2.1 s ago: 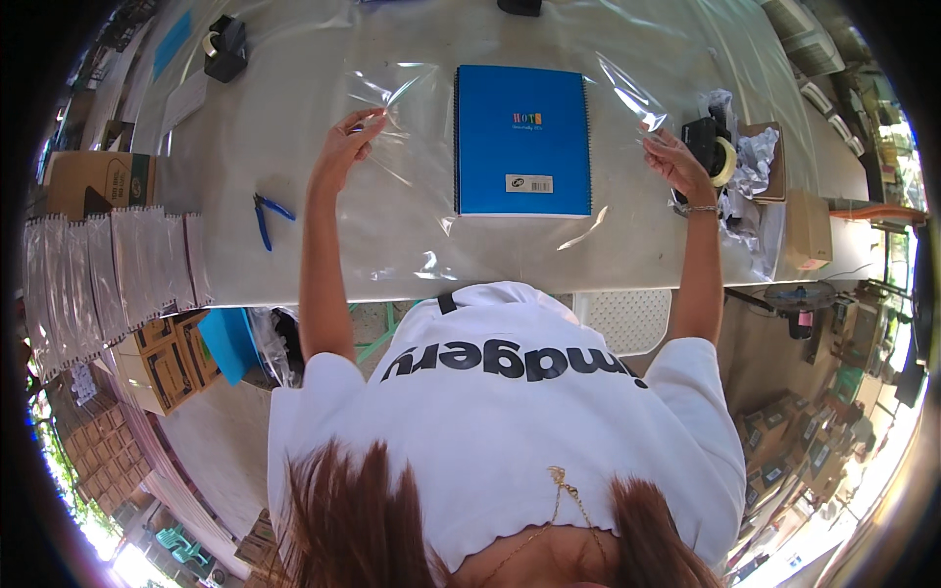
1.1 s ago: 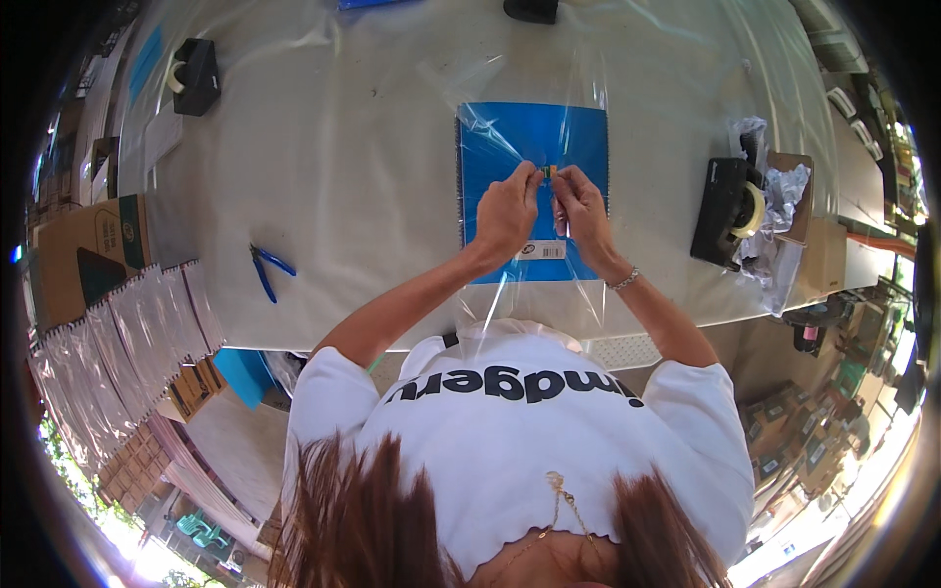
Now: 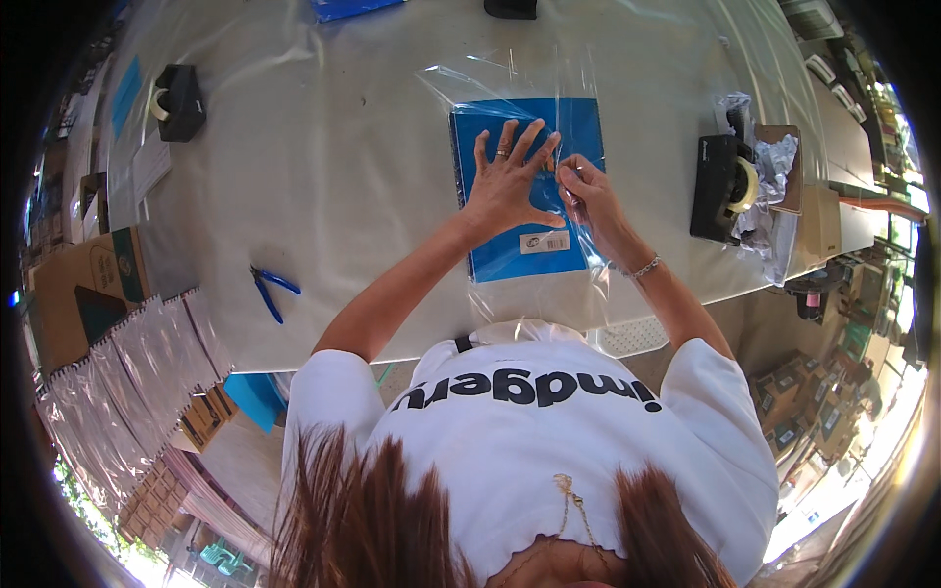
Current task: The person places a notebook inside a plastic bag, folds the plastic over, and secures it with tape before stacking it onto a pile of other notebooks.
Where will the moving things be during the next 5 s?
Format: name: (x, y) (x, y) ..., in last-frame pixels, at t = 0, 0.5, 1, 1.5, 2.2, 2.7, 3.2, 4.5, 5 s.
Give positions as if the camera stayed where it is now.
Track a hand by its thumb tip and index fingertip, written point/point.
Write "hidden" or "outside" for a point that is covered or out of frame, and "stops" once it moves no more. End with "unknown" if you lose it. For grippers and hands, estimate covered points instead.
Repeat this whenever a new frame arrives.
left hand: (560, 230)/(558, 140) (555, 228)/(552, 134) (535, 166)/(527, 151) (523, 181)/(508, 145) unknown
right hand: (562, 167)/(561, 180) (564, 183)/(548, 171) (525, 189)/(525, 142) (519, 195)/(518, 143) (726, 213)/(721, 215) (712, 252)/(707, 257) (516, 171)/(523, 165) (588, 108)/(613, 79) (561, 112)/(563, 101)

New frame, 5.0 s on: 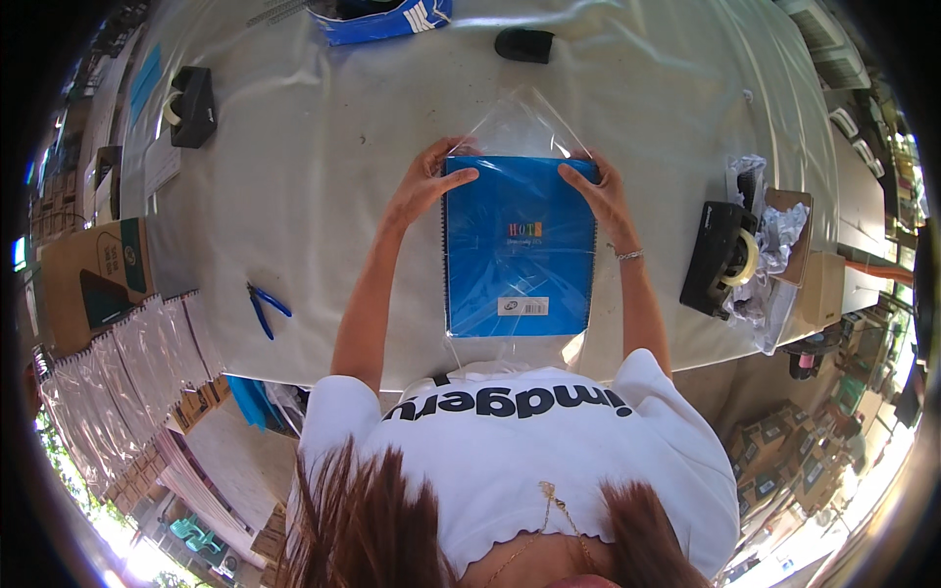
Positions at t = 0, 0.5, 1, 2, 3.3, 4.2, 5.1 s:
clear plastic wrap: (519, 240) (520, 240) (521, 242) (521, 242) (521, 239) (530, 243) (519, 266)
left hand: (480, 172)/(474, 143) (487, 146)/(479, 152) (561, 182)/(543, 152) (515, 159)/(499, 132) (487, 183)/(523, 158) (502, 198)/(527, 166) (470, 360)/(459, 317)
right hand: (560, 170)/(566, 155) (546, 148)/(549, 156) (544, 149)/(550, 145) (521, 134)/(527, 135) (726, 287)/(721, 284) (550, 165)/(551, 175) (556, 366)/(570, 343)

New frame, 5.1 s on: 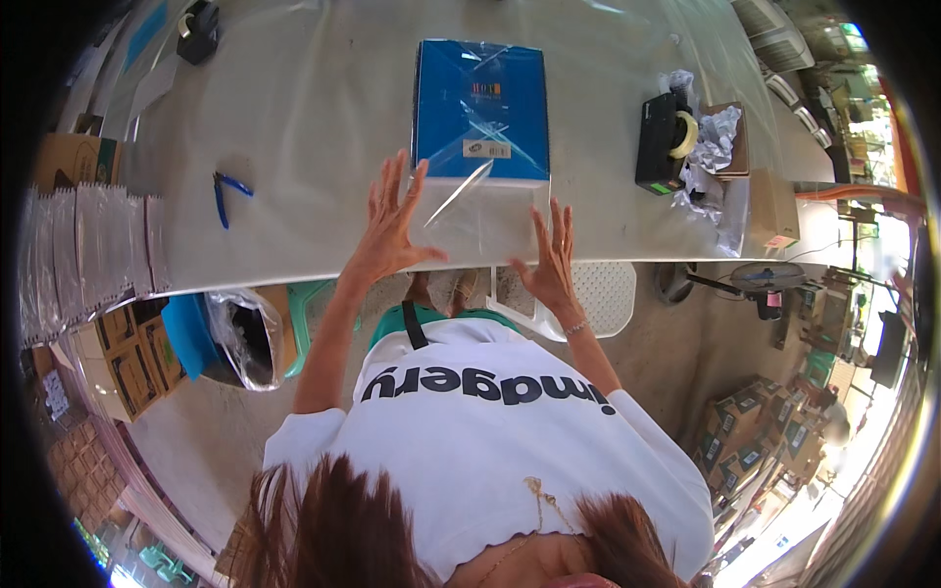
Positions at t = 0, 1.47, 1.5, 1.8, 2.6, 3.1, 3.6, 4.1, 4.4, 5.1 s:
clear plastic wrap: (482, 132) (482, 132) (482, 132) (484, 127) (484, 129) (481, 130) (482, 130) (480, 128) (484, 123) (484, 111)
left hand: (436, 220)/(427, 161) (398, 187)/(428, 148) (399, 192)/(432, 149) (432, 204)/(462, 144) (437, 185)/(462, 159) (448, 193)/(475, 183) (447, 211)/(470, 184) (457, 215)/(470, 188) (461, 198)/(465, 182) (470, 175)/(471, 160)
right hand: (524, 245)/(537, 203) (559, 207)/(542, 149) (558, 208)/(540, 149) (517, 200)/(511, 144) (527, 191)/(512, 174) (526, 199)/(510, 189) (517, 212)/(501, 192) (491, 230)/(488, 218) (493, 208)/(492, 198) (495, 164)/(498, 156)

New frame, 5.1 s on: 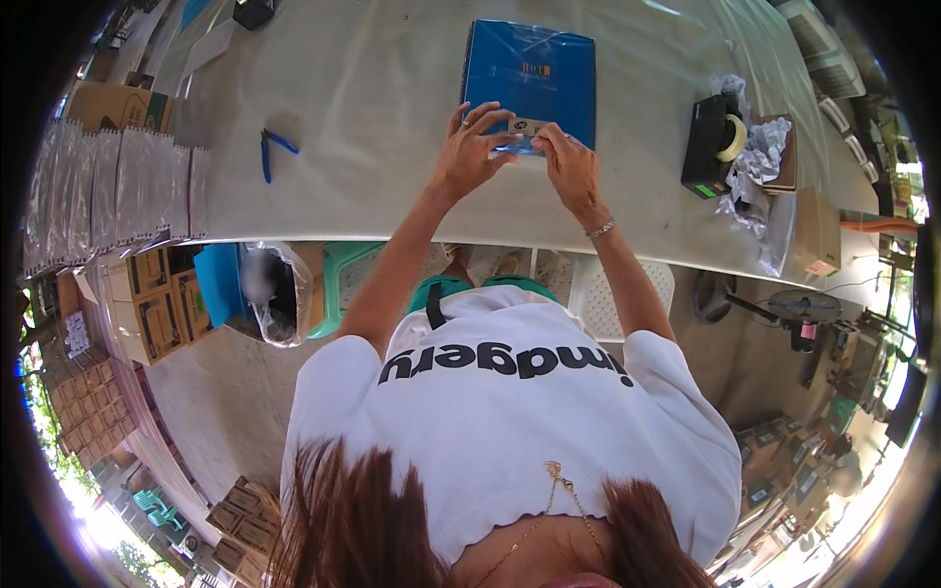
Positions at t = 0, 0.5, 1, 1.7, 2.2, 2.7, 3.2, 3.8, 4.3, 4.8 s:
left hand: (513, 154)/(515, 139) (512, 154)/(514, 153) (520, 142)/(513, 141) (532, 133)/(518, 130) (530, 126)/(511, 120) (536, 125)/(490, 67) (526, 170)/(540, 128) (512, 174)/(520, 129) (506, 162)/(512, 166) (485, 161)/(509, 158)
right hand: (539, 145)/(542, 137) (551, 162)/(558, 154) (669, 146)/(675, 148) (729, 187)/(726, 186) (701, 207)/(700, 210) (545, 128)/(549, 124) (542, 133)/(566, 131) (564, 117)/(585, 97) (527, 26)/(525, 32) (542, 28)/(534, 28)

